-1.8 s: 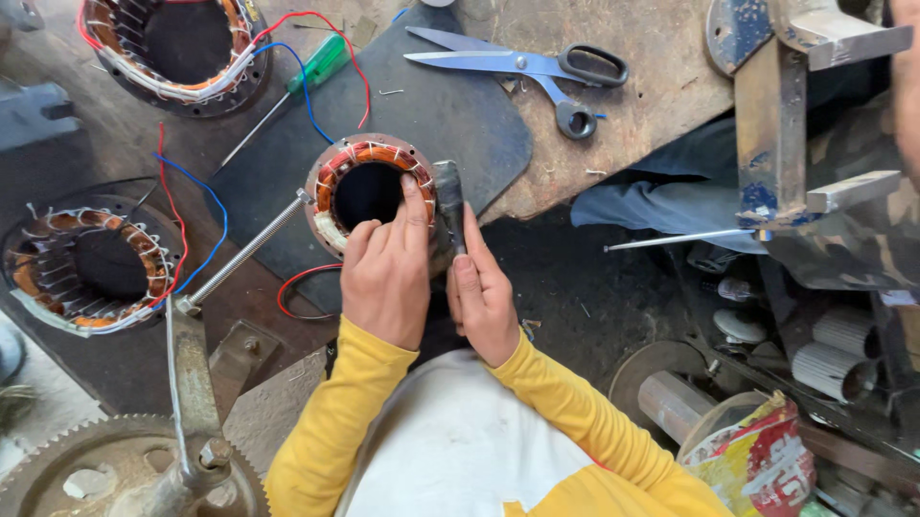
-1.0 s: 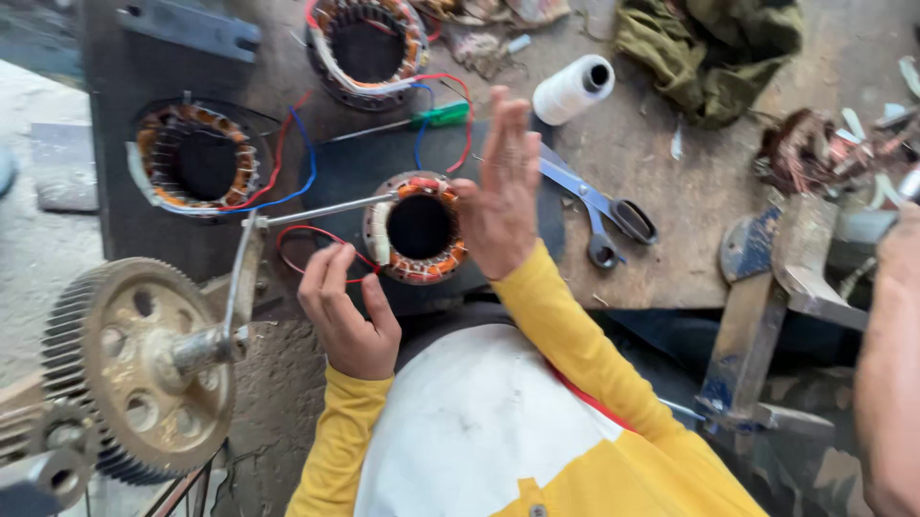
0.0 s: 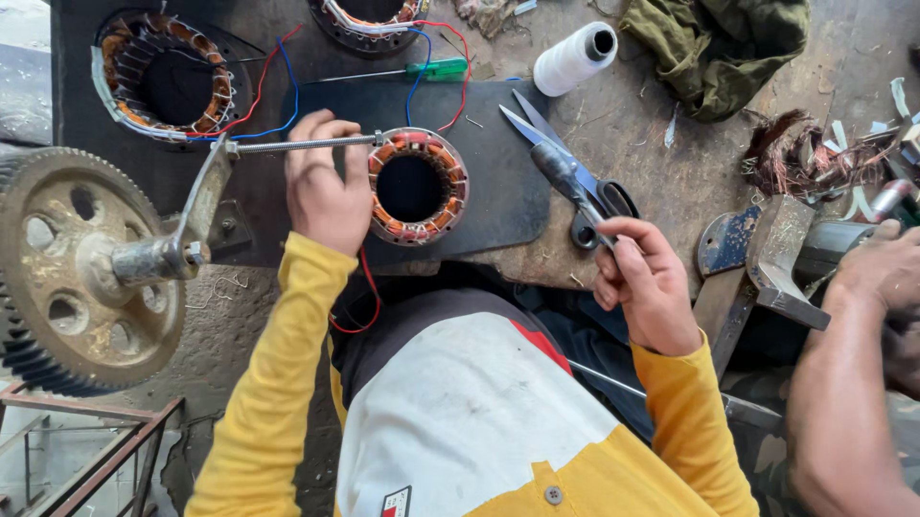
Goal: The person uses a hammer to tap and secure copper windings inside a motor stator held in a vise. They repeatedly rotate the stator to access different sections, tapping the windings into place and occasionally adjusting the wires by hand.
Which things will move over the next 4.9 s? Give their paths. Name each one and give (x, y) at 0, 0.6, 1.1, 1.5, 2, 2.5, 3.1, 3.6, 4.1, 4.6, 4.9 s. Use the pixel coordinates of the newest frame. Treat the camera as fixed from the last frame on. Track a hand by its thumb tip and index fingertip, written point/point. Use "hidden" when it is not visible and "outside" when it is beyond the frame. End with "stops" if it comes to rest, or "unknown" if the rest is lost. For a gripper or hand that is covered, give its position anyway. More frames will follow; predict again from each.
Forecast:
copper-wound stator with gray rim: (413, 187) (413, 181) (414, 193) (415, 186) (422, 185) (423, 186) (435, 194) (437, 193) (448, 205) (449, 195) (447, 194)
black-headed hammer with metal handle: (578, 197) (562, 293) (539, 217) (504, 212) (520, 226) (518, 238) (539, 256) (583, 225) (690, 254) (544, 276) (538, 282)
left hand: (361, 137)/(354, 131) (498, 287)/(477, 230) (461, 230)/(392, 145) (461, 237)/(398, 151) (462, 241)/(399, 146) (464, 241)/(399, 142) (470, 242)/(404, 144) (438, 262)/(423, 131) (447, 275)/(441, 156) (460, 264)/(430, 155) (469, 257)/(418, 160)
right hand: (622, 249)/(607, 233) (543, 275)/(528, 265) (503, 219)/(489, 205) (500, 209)/(487, 200) (506, 219)/(501, 210) (520, 233)/(512, 224) (503, 242)/(504, 233) (598, 216)/(594, 210) (550, 263)/(543, 259) (523, 273)/(522, 270) (520, 289)/(523, 276)

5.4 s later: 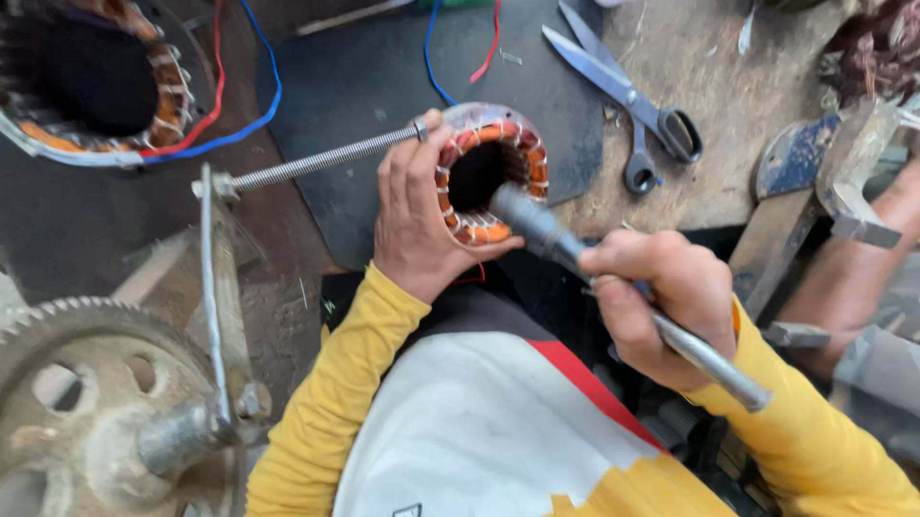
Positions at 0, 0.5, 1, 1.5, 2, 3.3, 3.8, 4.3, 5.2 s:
copper-wound stator with gray rim: (489, 177) (479, 177) (458, 147) (459, 144) (449, 154) (451, 144) (435, 158) (443, 150) (422, 166)
black-headed hammer with metal handle: (618, 290) (641, 196) (667, 220) (536, 248) (548, 245) (508, 261) (546, 305) (574, 254) (629, 275)
left hand: (515, 236)/(437, 129) (467, 246)/(444, 93) (454, 235)/(436, 55) (493, 219)/(391, 106) (502, 212)/(381, 134) (495, 213)/(390, 107) (494, 209)/(370, 132) (474, 231)/(374, 96) (424, 239)/(367, 97)
right hand: (578, 267)/(571, 257) (680, 188)/(660, 180) (587, 221)/(575, 211) (538, 251)/(536, 238) (532, 232)/(535, 222) (535, 268)/(531, 246) (525, 278)/(521, 262) (540, 238)/(541, 224) (595, 272)/(592, 255)

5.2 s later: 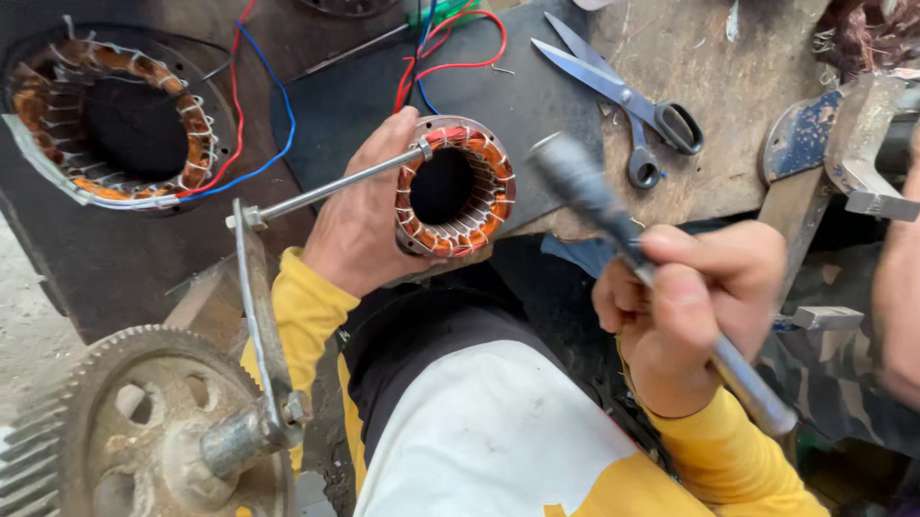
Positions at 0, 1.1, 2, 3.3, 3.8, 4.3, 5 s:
copper-wound stator with gray rim: (453, 188) (468, 190) (484, 175) (504, 157) (499, 160) (506, 178) (491, 214)
black-headed hammer with metal handle: (654, 276) (507, 271) (639, 267) (584, 157) (537, 167) (631, 150) (563, 180)
left hand: (456, 256)/(404, 132) (471, 253)/(390, 130) (495, 240)/(531, 186) (517, 140)/(530, 66) (522, 145)/(512, 97) (522, 167)/(500, 96) (522, 195)/(496, 142)
right hand: (621, 275)/(617, 260) (533, 273)/(533, 255) (629, 297)/(622, 270) (583, 198)/(576, 148) (560, 198)/(552, 146) (618, 184)/(626, 132) (585, 204)/(571, 144)

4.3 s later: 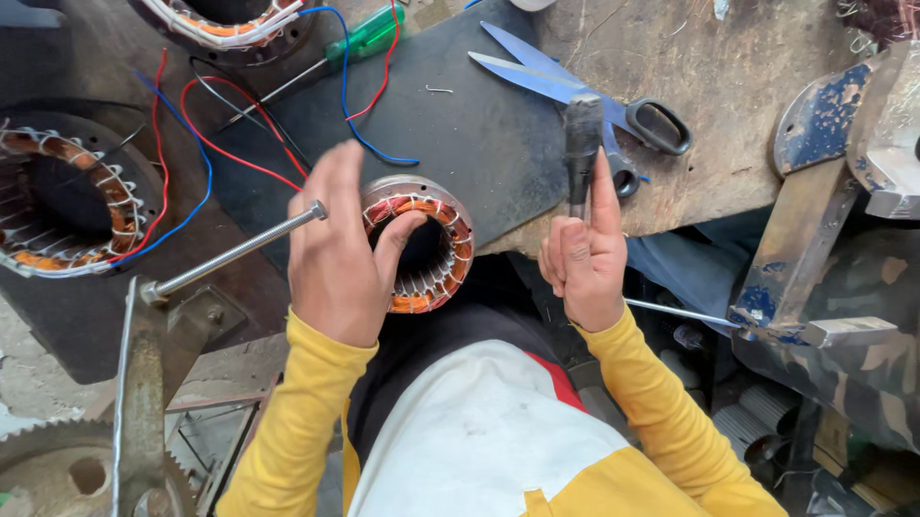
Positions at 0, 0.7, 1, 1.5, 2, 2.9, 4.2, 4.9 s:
copper-wound stator with gray rim: (410, 246) (413, 276) (416, 282) (416, 280) (429, 246) (408, 219) (398, 215) (407, 213)
black-headed hammer with metal handle: (579, 180) (504, 214) (553, 170) (485, 224) (536, 147) (542, 123) (517, 174) (564, 183)
left hand: (433, 227)/(387, 156) (447, 251)/(411, 194) (439, 258)/(385, 206) (442, 251)/(407, 199) (426, 208)/(388, 168) (396, 188)/(359, 146) (447, 281)/(312, 181) (432, 269)/(327, 150)
right hand: (562, 225)/(576, 156) (525, 251)/(509, 178) (554, 224)/(561, 149) (514, 266)/(489, 199) (556, 193)/(546, 116) (553, 201)/(488, 144) (474, 304)/(398, 247) (492, 310)/(496, 226)

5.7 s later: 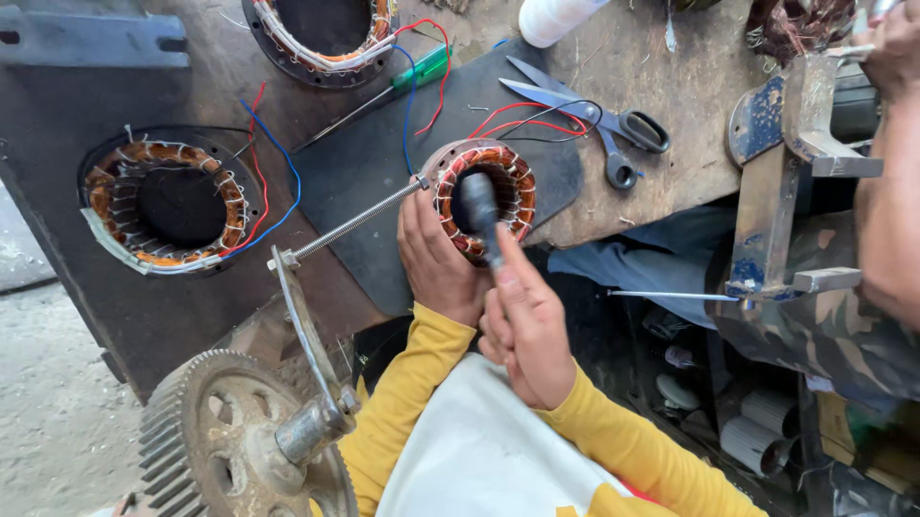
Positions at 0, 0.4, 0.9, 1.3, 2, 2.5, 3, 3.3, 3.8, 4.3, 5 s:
copper-wound stator with gray rim: (479, 197) (481, 203) (480, 206) (497, 219) (569, 200) (493, 27) outside outside outside outside hidden
black-headed hammer with metal handle: (490, 241) (472, 268) (547, 103) (476, 45) (454, 32) stops
copper-wound stator with dark rim: (322, 29) (322, 29) (322, 29) (322, 29) (322, 29) (353, 28) outside (349, 12) (505, 55) (702, 137) (517, 219)
left hand: (496, 226)/(426, 187) (492, 239)/(425, 189) (493, 213)/(436, 161) (506, 206)/(478, 181) (570, 265)/(541, 220) (403, 99)/(365, 34) (324, 7)/outside (323, 20)/outside (408, 131)/(368, 76) (631, 233)/(616, 161) (496, 210)/(479, 197)
right hand: (507, 275)/(507, 226) (503, 301)/(494, 245) (595, 143)/(601, 101) (551, 94)/(558, 57) (591, 226)/(619, 144) unknown

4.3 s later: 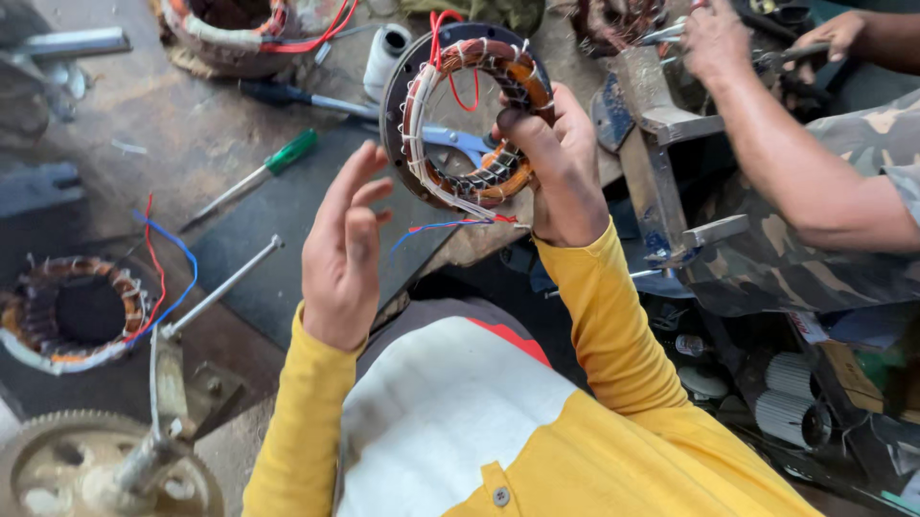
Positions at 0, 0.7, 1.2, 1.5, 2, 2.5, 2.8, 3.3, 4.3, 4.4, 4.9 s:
black-headed hammer with metal handle: (309, 99) (309, 99) (343, 100) (365, 101) (417, 241) (423, 205) (425, 209) (426, 193) (420, 232) (415, 229) (420, 137)
copper-wound stator with dark rim: (467, 118) (383, 235) (360, 231) (352, 230) (379, 219) (378, 214) (372, 218) (368, 194) (357, 203) stops
left hand: (362, 221)/(368, 160) (328, 232)/(325, 224) (333, 256)/(290, 231) (308, 232)/(268, 207) (394, 263)/(294, 202) (387, 263)/(289, 191) (402, 246)/(293, 211) (359, 260)/(294, 156) (348, 262)/(299, 158) (347, 258)/(294, 156) (359, 248)/(355, 224)
right hand: (514, 117)/(511, 99) (396, 219)/(402, 222) (331, 117)/(331, 90) (348, 106)/(354, 101) (421, 251)/(366, 219) (433, 222)/(368, 202) (430, 209)/(364, 208) (438, 207)/(365, 204) (413, 219)/(356, 243) (410, 214)/(364, 251) (440, 169)/(391, 155)

